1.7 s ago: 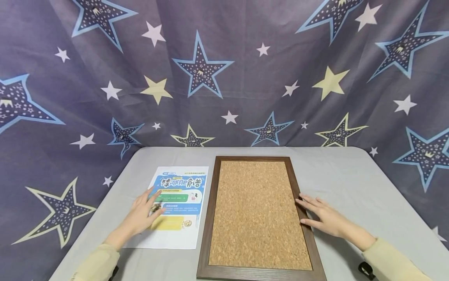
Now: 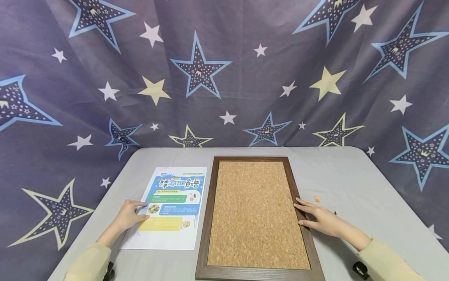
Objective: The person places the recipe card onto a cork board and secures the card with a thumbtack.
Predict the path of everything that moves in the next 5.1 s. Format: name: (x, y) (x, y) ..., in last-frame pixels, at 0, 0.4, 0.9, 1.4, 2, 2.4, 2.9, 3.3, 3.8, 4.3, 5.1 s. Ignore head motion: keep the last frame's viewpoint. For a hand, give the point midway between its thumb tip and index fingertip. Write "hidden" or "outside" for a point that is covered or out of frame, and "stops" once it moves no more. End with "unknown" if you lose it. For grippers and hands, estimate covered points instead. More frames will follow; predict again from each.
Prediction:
colorful printed recipe card: (170, 205) (170, 204) (170, 204) (165, 198) (179, 192) (194, 190) (213, 191) (226, 193) (242, 198) (251, 206) (255, 209)
left hand: (144, 210) (142, 209) (136, 209) (131, 205) (146, 198) (160, 196) (176, 196) (189, 197) (204, 202) (214, 206) (218, 212)

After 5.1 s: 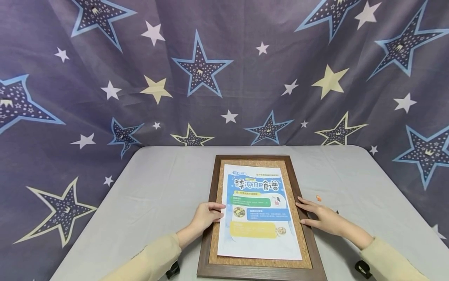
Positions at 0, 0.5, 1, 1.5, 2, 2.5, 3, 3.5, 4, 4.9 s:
right hand: (292, 211) (292, 211) (293, 212) (293, 212) (293, 211) (293, 211) (301, 200) (309, 196) (313, 199) (312, 200)

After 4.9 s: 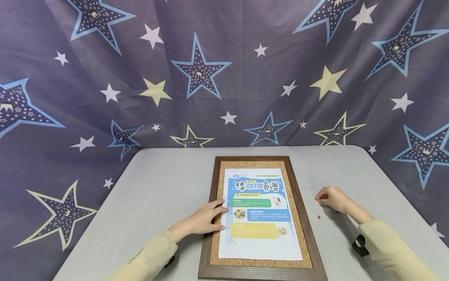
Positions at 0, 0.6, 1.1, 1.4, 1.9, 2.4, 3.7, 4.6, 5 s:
pinkish-red thumbtack: (318, 200) (302, 193) (281, 183) (267, 179) (249, 182) (240, 179) (228, 179) stops
right hand: (311, 200) (298, 191) (275, 183) (262, 179) (245, 179) (234, 178) (223, 177) stops

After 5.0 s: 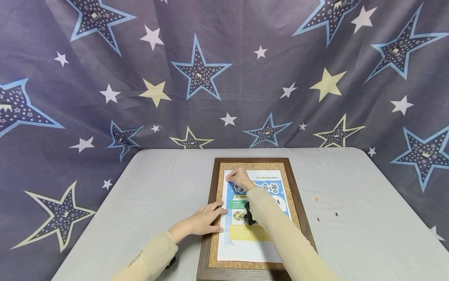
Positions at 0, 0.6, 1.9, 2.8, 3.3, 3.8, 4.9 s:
right hand: (222, 178) (222, 177) (223, 176) (225, 179) (229, 182) (238, 185) (275, 190)

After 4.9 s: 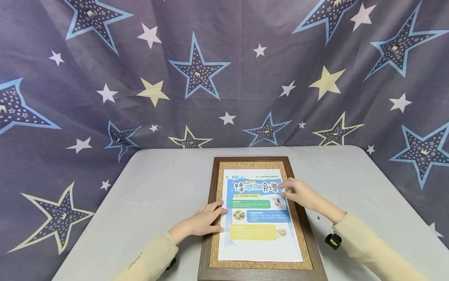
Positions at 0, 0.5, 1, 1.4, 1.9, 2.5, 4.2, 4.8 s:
orange thumbtack: (316, 198) (316, 198) (316, 198) (316, 198) (316, 197) (315, 198) (314, 195) (302, 186)
right hand: (275, 190) (289, 195) (306, 199) (312, 200) (311, 199) (310, 199) (309, 195) (298, 185)

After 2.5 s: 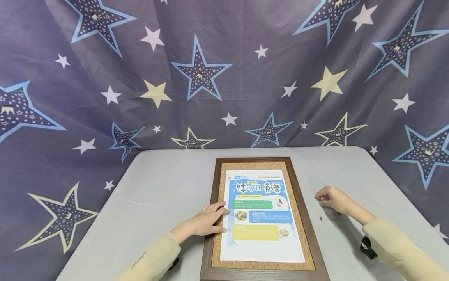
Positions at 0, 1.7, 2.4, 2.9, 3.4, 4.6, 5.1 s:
orange thumbtack: (317, 198) (316, 196) (304, 186) (292, 181) (285, 178) (281, 178) (281, 178)
right hand: (312, 199) (311, 196) (300, 186) (288, 180) (281, 177) (275, 177) (275, 177)

